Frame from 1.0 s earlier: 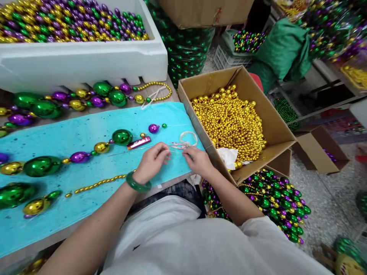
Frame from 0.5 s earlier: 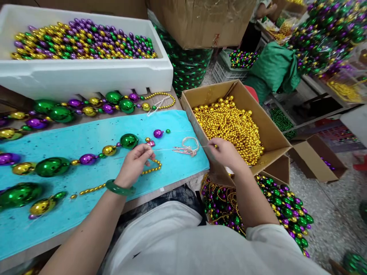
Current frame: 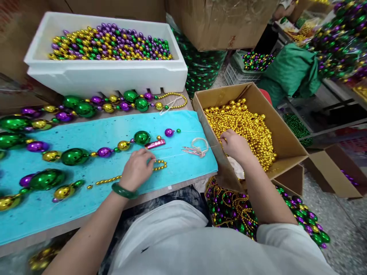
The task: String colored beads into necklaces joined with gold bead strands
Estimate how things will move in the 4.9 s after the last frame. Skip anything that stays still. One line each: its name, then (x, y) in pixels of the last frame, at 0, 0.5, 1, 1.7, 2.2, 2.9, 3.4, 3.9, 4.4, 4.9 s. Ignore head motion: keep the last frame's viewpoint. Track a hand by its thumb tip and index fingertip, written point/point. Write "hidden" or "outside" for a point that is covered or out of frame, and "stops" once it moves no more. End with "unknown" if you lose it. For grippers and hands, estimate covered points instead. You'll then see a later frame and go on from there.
small metal scissors with white loop handles: (197, 149) (197, 149) (197, 149) (197, 144) (185, 165) (182, 165) (183, 164) (183, 164) (183, 164) (181, 159)
thin white thread: (186, 154) (183, 151) (193, 145) (185, 145) (187, 143) (188, 144) (187, 144) (187, 145) (177, 149) (165, 150)
left hand: (154, 159)/(155, 161) (165, 157)/(170, 153) (185, 154)/(186, 154) (178, 146)/(177, 149) (179, 146)/(178, 148) (176, 148)/(178, 148) (176, 150)/(178, 149) (174, 149)/(176, 151) (174, 150)/(176, 151) (164, 151)/(166, 152)
right hand: (221, 139)/(220, 141) (207, 147)/(205, 151) (205, 137)/(202, 139) (195, 154)/(194, 152) (184, 161)/(182, 157) (182, 153)/(177, 158) (180, 153)/(177, 157) (178, 152)/(176, 158) (179, 151)/(177, 157) (183, 146)/(183, 145)

